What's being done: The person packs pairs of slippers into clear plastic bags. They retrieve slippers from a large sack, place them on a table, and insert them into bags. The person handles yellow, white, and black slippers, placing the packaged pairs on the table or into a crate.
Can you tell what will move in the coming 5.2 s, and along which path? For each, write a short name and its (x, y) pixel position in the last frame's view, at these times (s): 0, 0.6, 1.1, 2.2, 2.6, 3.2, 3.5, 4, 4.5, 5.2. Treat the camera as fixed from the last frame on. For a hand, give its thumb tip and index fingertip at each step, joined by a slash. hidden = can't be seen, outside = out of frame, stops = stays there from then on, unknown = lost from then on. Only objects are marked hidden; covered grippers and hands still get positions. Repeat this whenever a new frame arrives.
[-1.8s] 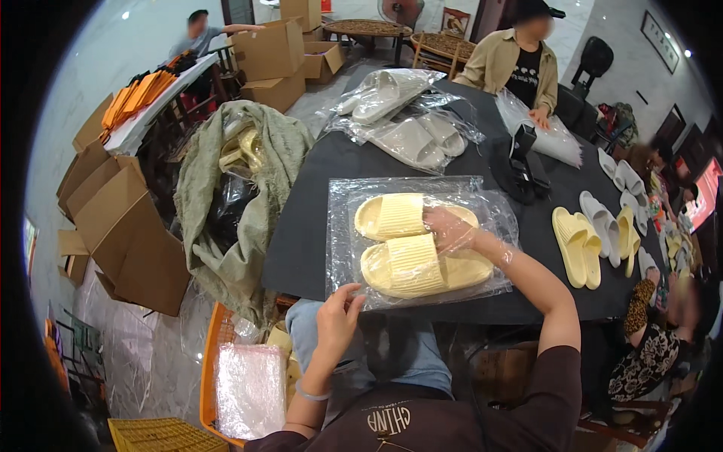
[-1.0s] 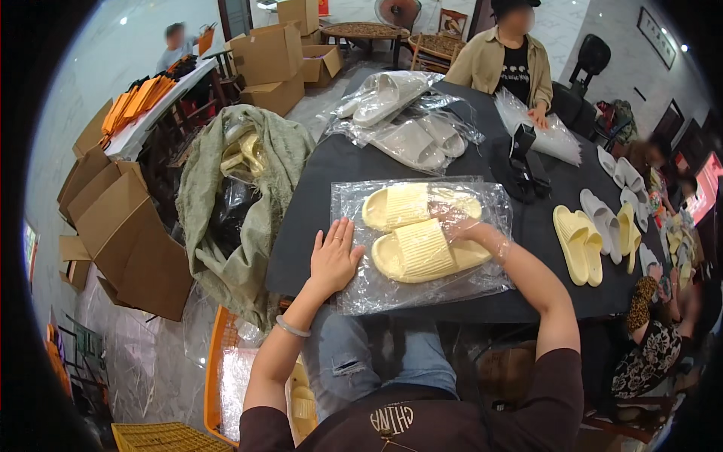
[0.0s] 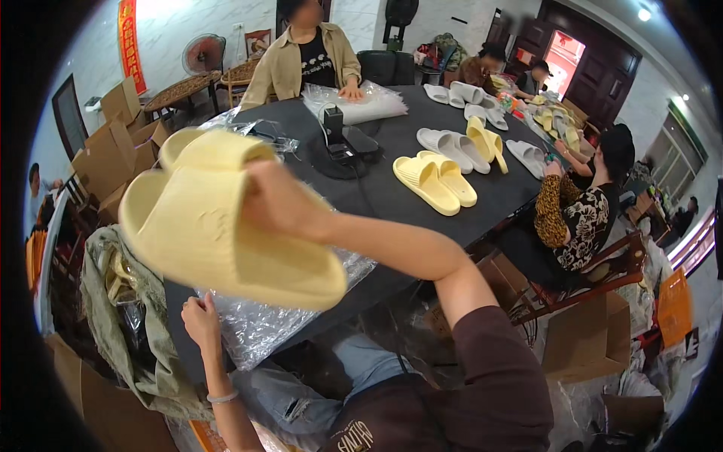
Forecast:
pair of yellow slippers: (226, 220) (230, 323) (306, 248) (267, 271) (267, 272) (267, 272) (267, 271) (298, 242) (366, 206) (418, 189)
left hand: (211, 299)/(202, 304) (222, 329)/(212, 317) unknown
right hand: (229, 201)/(225, 192) (221, 311)/(224, 306) (304, 238)/(311, 234) (248, 268)/(254, 256) (248, 273)/(254, 257) (248, 273)/(254, 257) (253, 268)/(258, 254) (293, 231)/(300, 223) (369, 191)/(371, 188) (425, 186)/(426, 178)

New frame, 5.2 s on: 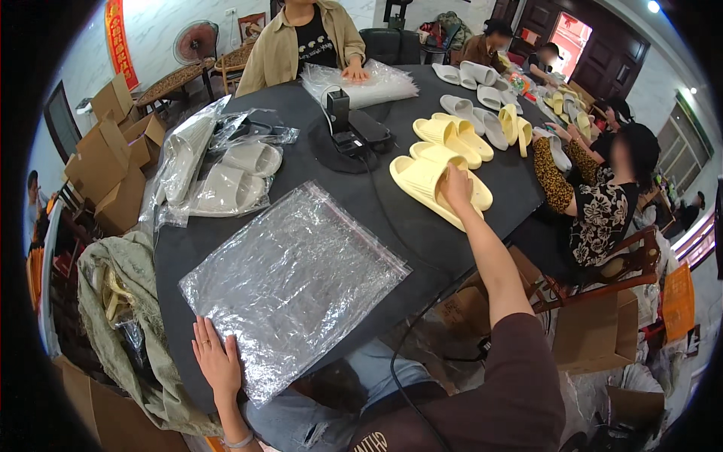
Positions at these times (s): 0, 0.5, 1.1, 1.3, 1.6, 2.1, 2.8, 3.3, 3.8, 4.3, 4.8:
pair of yellow slippers: (439, 183) (441, 164) stops
right hand: (446, 178)/(447, 169) (442, 158)/(449, 151) (316, 151)/(328, 126) (223, 218)/(225, 204) (237, 235)/(232, 235) (224, 267)/(221, 267) (222, 281)/(217, 280) stops

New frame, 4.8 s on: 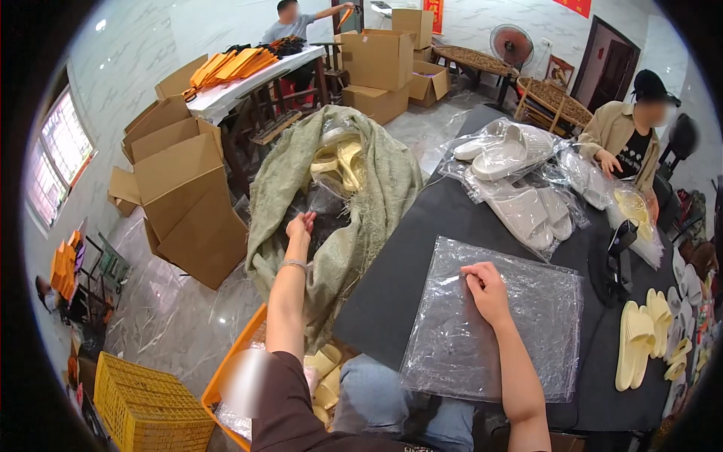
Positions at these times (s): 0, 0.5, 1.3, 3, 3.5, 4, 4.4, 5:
pair of black slippers: (320, 211) (282, 190) (514, 267) (487, 313) stops
clear plastic bag: (320, 207) (269, 182) (531, 270) (568, 384) (549, 367) (554, 365) (546, 357) (539, 356)
left hand: (301, 211)/(304, 212) (258, 149)/(266, 148) (512, 205)/(533, 199) (407, 328)/(390, 329) (400, 336)/(389, 339) (401, 340)/(389, 340) (407, 348)/(395, 346) (398, 349)/(392, 342)
right hand: (471, 276)/(467, 272) (466, 274)/(461, 269) (583, 280)/(583, 258) (589, 322)/(569, 324) (536, 338)/(540, 302) (514, 340)/(513, 306) (491, 319)/(493, 295) (493, 317)/(495, 292)

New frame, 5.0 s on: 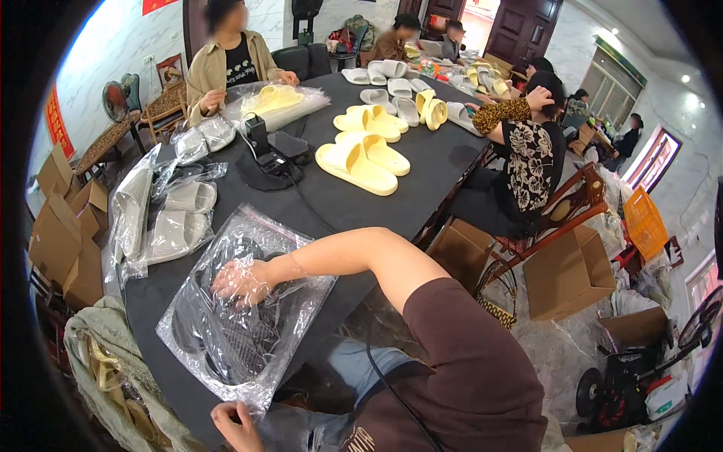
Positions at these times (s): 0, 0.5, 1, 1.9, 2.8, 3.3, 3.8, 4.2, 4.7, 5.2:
pair of black slippers: (235, 313) (235, 313) (235, 313) (234, 312) (233, 314) (233, 313) (234, 312) (234, 309) (261, 290) (291, 156)
clear plastic bag: (244, 308) (245, 308) (246, 305) (241, 309) (246, 310) (247, 308) (246, 308) (235, 307) (210, 339) (206, 322)
left hand: (237, 406)/(231, 408) (218, 382)/(193, 368) (217, 386)/(197, 370) (210, 391)/(198, 380) (208, 390)/(210, 396) (210, 390)/(210, 396) (216, 388)/(205, 380) (219, 386)/(211, 382) (233, 382)/(208, 368) (235, 382)/(206, 370)
right hand: (241, 309)/(219, 298) (241, 313)/(219, 299) (242, 313)/(219, 299) (239, 311)/(220, 298) (238, 312)/(218, 299) (240, 311)/(220, 299) (242, 312)/(220, 299) (243, 308)/(221, 296) (270, 261)/(254, 260) (303, 157)/(295, 155)

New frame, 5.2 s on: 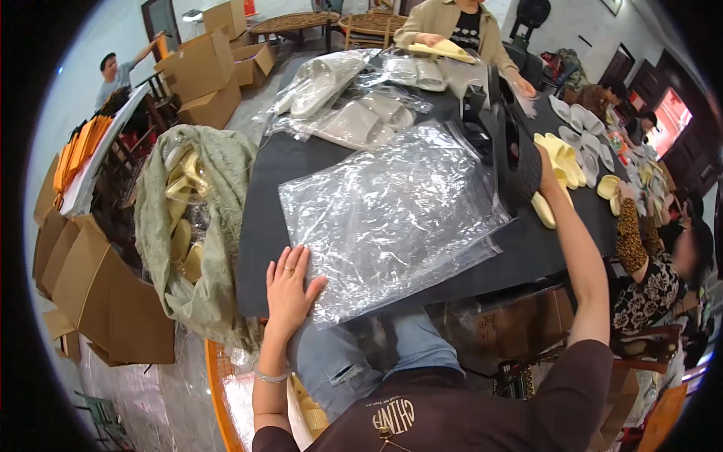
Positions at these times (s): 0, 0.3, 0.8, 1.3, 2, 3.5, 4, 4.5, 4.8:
pair of black slippers: (505, 141) (535, 109) (391, 106) (339, 240) (422, 207) stops
clear plastic bag: (390, 217) (395, 230) (374, 242) stops
left hand: (322, 280)/(304, 251) (321, 281)/(304, 251) (284, 231)/(282, 210) (301, 241)/(294, 223) (319, 248)/(316, 231) (318, 310)/(321, 302) (319, 326)/(321, 312) (330, 260)/(321, 227) (335, 268)/(323, 229)
right hand: (516, 150)/(509, 143) (545, 133)/(538, 128) (458, 101)/(453, 89) (327, 225)/(337, 220) (414, 195)/(426, 189) stops

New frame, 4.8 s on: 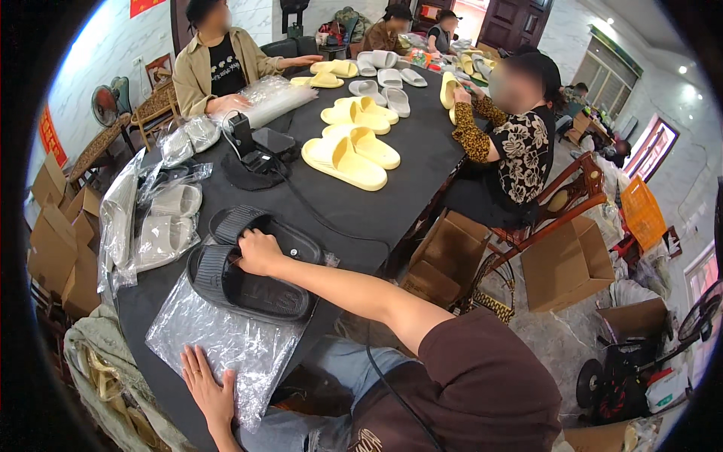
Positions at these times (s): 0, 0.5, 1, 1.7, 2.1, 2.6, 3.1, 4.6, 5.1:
pair of black slippers: (255, 262) (256, 264) (256, 264) (256, 262) (256, 263) (254, 264) (226, 363) (369, 167) (369, 158)
right hand: (239, 262)/(244, 245) (240, 261)/(245, 245) (238, 261)/(244, 244) (235, 259)/(245, 245) (237, 260)/(245, 244) (236, 263)/(244, 246) (212, 358)/(212, 342) (381, 156)/(377, 150) (381, 152)/(379, 139)

